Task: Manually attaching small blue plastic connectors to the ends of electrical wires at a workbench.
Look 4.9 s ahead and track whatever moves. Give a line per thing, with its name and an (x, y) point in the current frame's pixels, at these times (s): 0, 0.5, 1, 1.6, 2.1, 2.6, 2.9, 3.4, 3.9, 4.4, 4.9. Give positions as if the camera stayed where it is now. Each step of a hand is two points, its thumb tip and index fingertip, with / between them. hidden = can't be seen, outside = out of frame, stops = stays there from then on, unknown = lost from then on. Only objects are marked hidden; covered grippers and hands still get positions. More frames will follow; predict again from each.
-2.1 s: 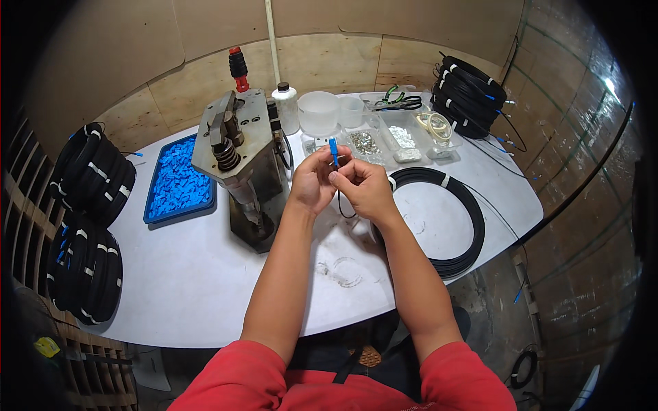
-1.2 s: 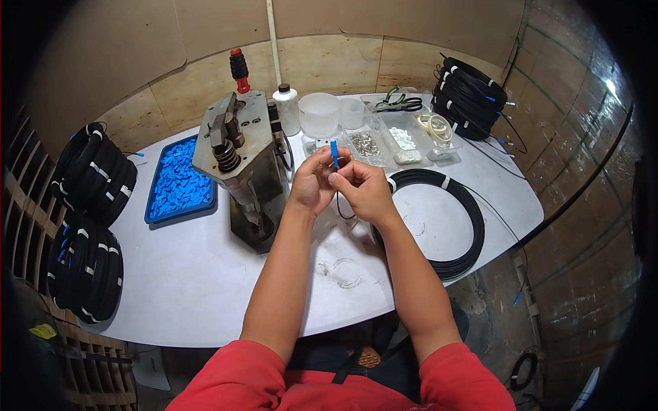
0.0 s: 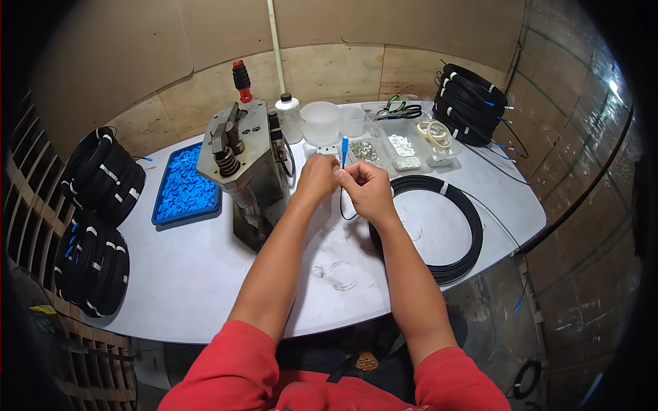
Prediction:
small white connector cap: hidden hidden hidden (333, 129) (337, 135) (339, 136) (340, 136) (342, 136) (346, 134) (346, 135) hidden
left hand: (338, 171)/(335, 168) (338, 169)/(333, 169) (338, 142)/(341, 142) (326, 125)/(331, 121) (329, 129)/(335, 124) unknown

